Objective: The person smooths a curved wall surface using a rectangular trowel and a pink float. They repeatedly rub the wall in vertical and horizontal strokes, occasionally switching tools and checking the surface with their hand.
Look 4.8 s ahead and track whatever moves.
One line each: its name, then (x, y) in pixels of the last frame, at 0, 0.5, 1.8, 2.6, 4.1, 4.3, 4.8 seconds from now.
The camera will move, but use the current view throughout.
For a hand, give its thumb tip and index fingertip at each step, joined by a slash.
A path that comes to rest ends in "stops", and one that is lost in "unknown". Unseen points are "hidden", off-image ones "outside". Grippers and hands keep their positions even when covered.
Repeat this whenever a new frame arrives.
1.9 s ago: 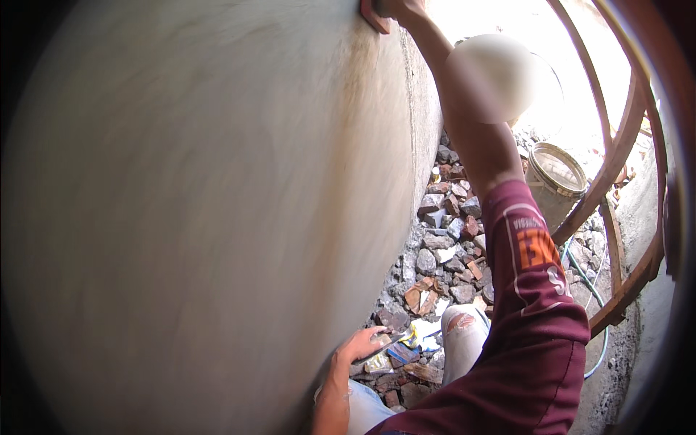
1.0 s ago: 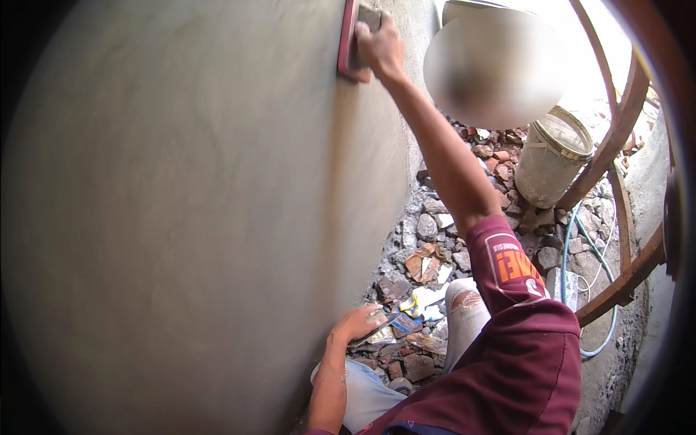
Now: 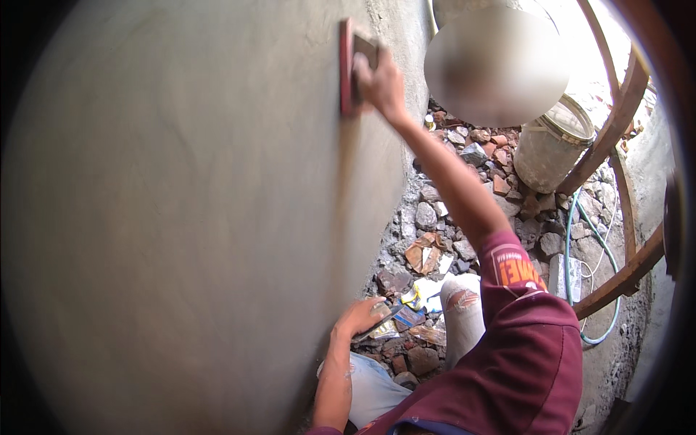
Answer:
pink float: (352, 67) (352, 55) (324, 124) (347, 120) (373, 107) (349, 124) (409, 153)
rectangular wooden trowel: (376, 321) (377, 323) (374, 323) (383, 331) (392, 338) (388, 337) (382, 335)
left hand: (379, 315)/(380, 298) (382, 316)/(383, 298) (381, 318)/(382, 301) (384, 330)/(386, 309) (392, 337)/(393, 314) (390, 336)/(391, 315) (382, 338)/(382, 314)
right hand: (351, 53)/(366, 39) (356, 52)/(374, 35) (339, 100)/(355, 71) (355, 106)/(371, 83) (375, 99)/(394, 88) (360, 117)/(377, 100) (415, 143)/(427, 136)

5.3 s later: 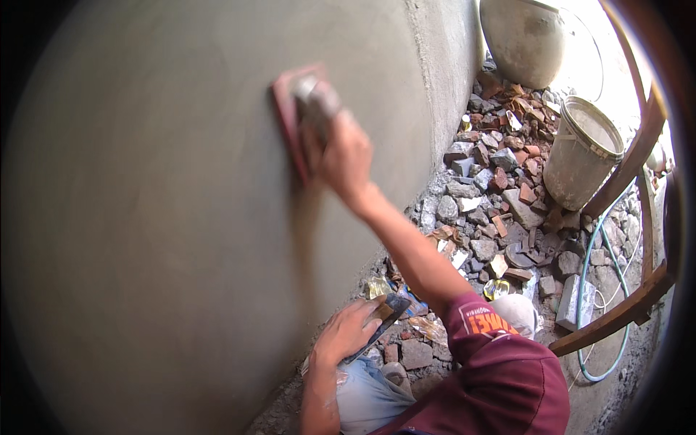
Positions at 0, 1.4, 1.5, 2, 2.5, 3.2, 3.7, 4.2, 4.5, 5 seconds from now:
pink float: (301, 122) (403, 69) (365, 95) (249, 149) (245, 79) (355, 61) (326, 120) (384, 104) (407, 86) (420, 91)
rectangular wooden trowel: (381, 320) (376, 324) (371, 323) (375, 327) (393, 329) (384, 326) (375, 322) (373, 323) (382, 326) (379, 323)
right hand: (308, 125)/(323, 90) (404, 57)/(426, 52) (379, 83)/(402, 65) (266, 140)/(268, 109) (225, 62)/(231, 27) (352, 54)/(373, 35) (339, 98)/(357, 70) (389, 95)/(409, 79) (409, 79)/(425, 68) (423, 82)/(441, 76)

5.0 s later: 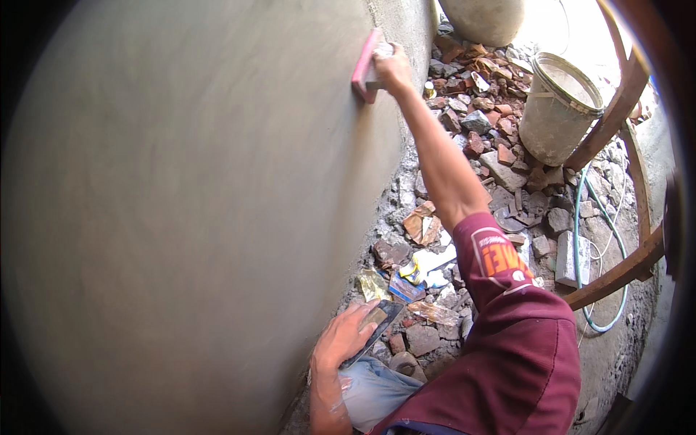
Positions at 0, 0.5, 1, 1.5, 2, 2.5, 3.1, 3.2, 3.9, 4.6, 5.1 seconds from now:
pink float: (369, 65) (219, 158) (174, 185) (152, 346) (177, 346) (298, 207) (320, 175) (328, 154) (328, 178) (328, 153) (273, 354)
rectangular wooden trowel: (374, 326) (372, 329) (367, 352) (270, 402) (267, 409) (269, 390) (283, 355) (282, 356) (268, 373) (258, 385) outside
left hand: (375, 325)/(376, 300) (368, 329)/(368, 303) (358, 354)/(358, 326) (271, 414)/(248, 396) (268, 422)/(243, 405) (258, 411)/(226, 382) (279, 365)/(249, 341) (277, 368)/(246, 344) (264, 381)/(231, 361) (254, 394)/(222, 377) outside
right hand: (370, 56)/(389, 45) (244, 139)/(246, 107) (211, 150)/(213, 109) (187, 297)/(154, 284) (214, 331)/(179, 325) (301, 186)/(316, 151) (321, 161)/(333, 134) (330, 136)/(343, 114) (331, 156)/(347, 134) (318, 122)/(336, 97) (278, 365)/(268, 334)

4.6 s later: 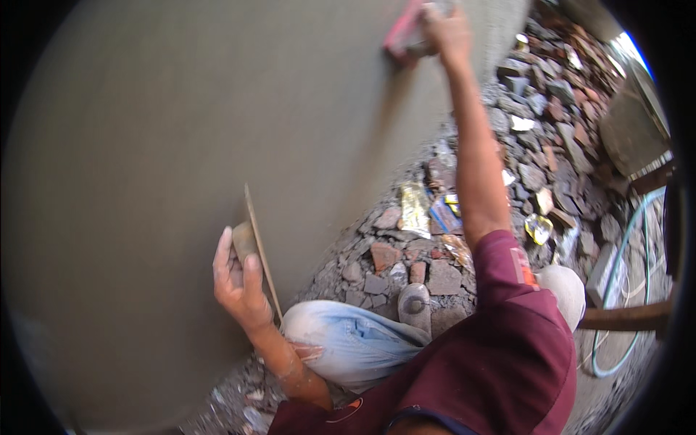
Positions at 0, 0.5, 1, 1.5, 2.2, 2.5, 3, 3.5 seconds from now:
pink float: (409, 29) (288, 220) (448, 109) (350, 176) (387, 276) (396, 297) stops
rectangular wooden trowel: (258, 250) (174, 301) outside (289, 341) (278, 318) (270, 337) (238, 355) (248, 344)
left hand: (249, 258)/(223, 232) (173, 324)/(131, 308) outside (289, 338)/(281, 308) (269, 315)/(286, 291) (253, 334)/(279, 311) (224, 349)/(244, 335) (233, 335)/(250, 325)
right hand: (404, 8)/outside (289, 238)/(290, 197) (489, 71)/(461, 65) (395, 139)/(382, 141) (394, 268)/(404, 262) (344, 236)/(374, 213) (263, 223)/(302, 187) (298, 298)/(299, 282)

